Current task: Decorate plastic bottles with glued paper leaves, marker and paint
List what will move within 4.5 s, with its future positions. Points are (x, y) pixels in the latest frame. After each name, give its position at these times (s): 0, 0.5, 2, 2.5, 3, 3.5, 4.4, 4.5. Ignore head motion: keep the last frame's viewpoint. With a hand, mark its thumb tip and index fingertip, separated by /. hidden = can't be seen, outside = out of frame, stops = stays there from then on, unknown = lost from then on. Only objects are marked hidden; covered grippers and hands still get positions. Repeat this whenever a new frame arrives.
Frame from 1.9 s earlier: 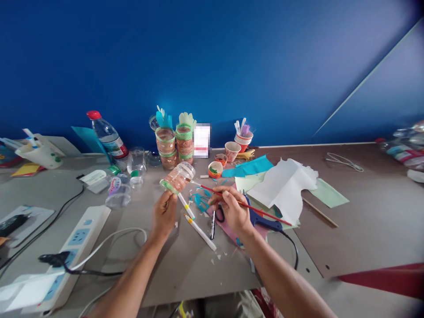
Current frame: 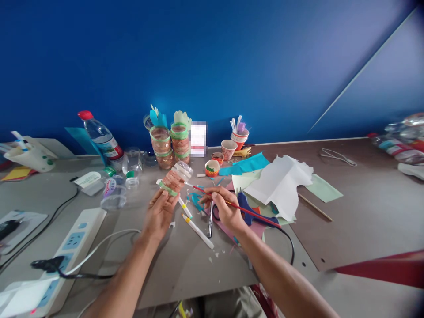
left hand: (168, 190)/(165, 190) (166, 189)/(163, 190) (173, 190)/(171, 182) (167, 189)/(165, 188) (161, 189)/(160, 185) (163, 188)/(162, 186) (174, 190)/(178, 187) unknown

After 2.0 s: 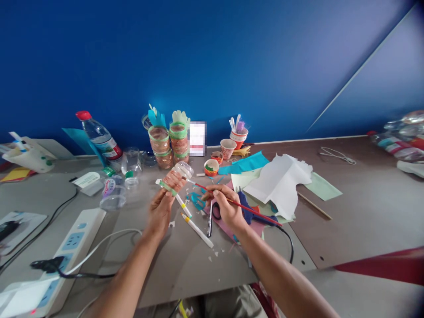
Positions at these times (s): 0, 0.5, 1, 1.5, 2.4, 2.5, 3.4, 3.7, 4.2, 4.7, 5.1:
long red paintbrush: (233, 202) (233, 201) (232, 201) (234, 202) (236, 201) (235, 202) (235, 198) (237, 199) (239, 196) (242, 195) (242, 193)
left hand: (173, 189)/(170, 182) (167, 189)/(164, 188) (160, 189)/(159, 185) (162, 188)/(161, 186) (173, 190)/(177, 186) unknown
right hand: (213, 190)/(207, 192) (213, 189)/(208, 191) (213, 190)/(207, 191) (214, 190)/(207, 191) (216, 189)/(210, 189) (215, 189)/(210, 189) (216, 190)/(211, 190) (217, 190)/(211, 189) (221, 188)/(215, 188) (223, 187)/(217, 187) (225, 186)/(219, 186)

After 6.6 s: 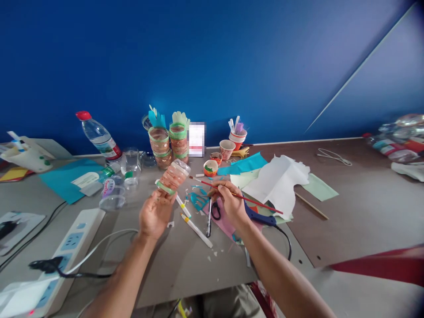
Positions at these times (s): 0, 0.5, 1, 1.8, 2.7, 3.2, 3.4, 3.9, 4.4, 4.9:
cut clear plastic bottle with green rim and brown paint: (174, 177) (174, 177) (178, 178) (200, 196) (181, 186) (174, 181) (174, 180) (171, 180) stops
long red paintbrush: (235, 195) (235, 196) (239, 196) (241, 199) (241, 201) (232, 203) stops
left hand: (157, 189)/(166, 186) (146, 186)/(162, 181) (156, 190)/(169, 187) (197, 229)/(196, 215) (170, 190)/(173, 188) (163, 186)/(164, 188) (163, 186)/(164, 187) (155, 186)/(160, 182) stops
right hand: (217, 186)/(213, 187) (217, 186)/(212, 187) (223, 182)/(217, 181) (218, 181)/(210, 180) (222, 184)/(216, 175) (214, 193)/(204, 197) (210, 193)/(202, 197) stops

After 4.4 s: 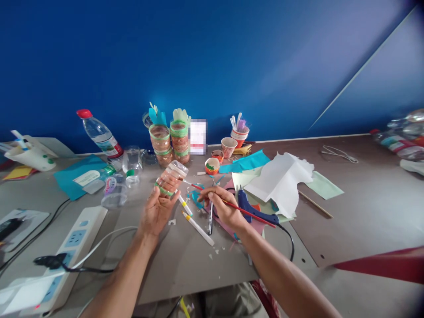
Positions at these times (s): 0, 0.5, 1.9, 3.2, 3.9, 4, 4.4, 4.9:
long red paintbrush: (229, 203) (231, 203) (234, 202) (234, 200) (237, 198) (237, 198) (243, 197) (244, 194)
left hand: (156, 186)/(162, 176) (157, 186)/(162, 180) (177, 192)/(176, 189) (167, 186)/(171, 182) (161, 185)/(164, 181) (163, 186)/(165, 180) (168, 188)/(168, 184) (169, 189)/(170, 187)
right hand: (209, 193)/(201, 198) (211, 192)/(203, 197) (214, 191)/(207, 195) (215, 190)/(209, 194) (218, 187)/(212, 190) (220, 185)/(213, 188) (225, 181)/(220, 181) (225, 178)/(221, 179)

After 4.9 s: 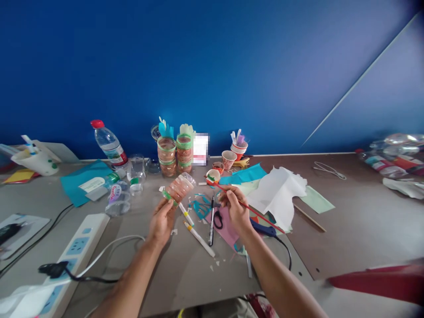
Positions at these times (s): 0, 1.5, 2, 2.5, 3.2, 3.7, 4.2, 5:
long red paintbrush: (245, 206) (266, 163) (255, 158) (247, 154) (260, 161) (252, 201) (240, 206) (241, 207)
right hand: (228, 190)/(223, 190) (241, 155)/(239, 160) unknown

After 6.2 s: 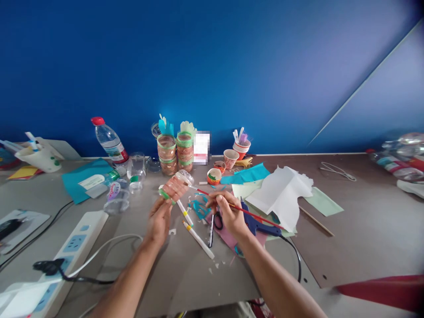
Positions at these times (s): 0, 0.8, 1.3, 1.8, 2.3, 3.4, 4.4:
cut clear plastic bottle with green rim and brown paint: (176, 186) (172, 186) (174, 187) (172, 185) (174, 186) (183, 188) (186, 190)
long red paintbrush: (236, 207) (235, 207) (235, 208) (232, 209) (236, 209) (247, 201) (246, 203)
left hand: (172, 197)/(174, 195) (161, 194)/(162, 189) (160, 195)/(162, 189) (160, 195)/(160, 191) (161, 194)/(163, 190) (185, 206)/(183, 199) (185, 209)/(192, 204)
right hand: (219, 195)/(211, 199) (217, 196)/(210, 200) (217, 197)/(208, 200) (214, 198)/(206, 201) (216, 198)/(208, 202) (230, 190)/(222, 196) (228, 191)/(220, 194)

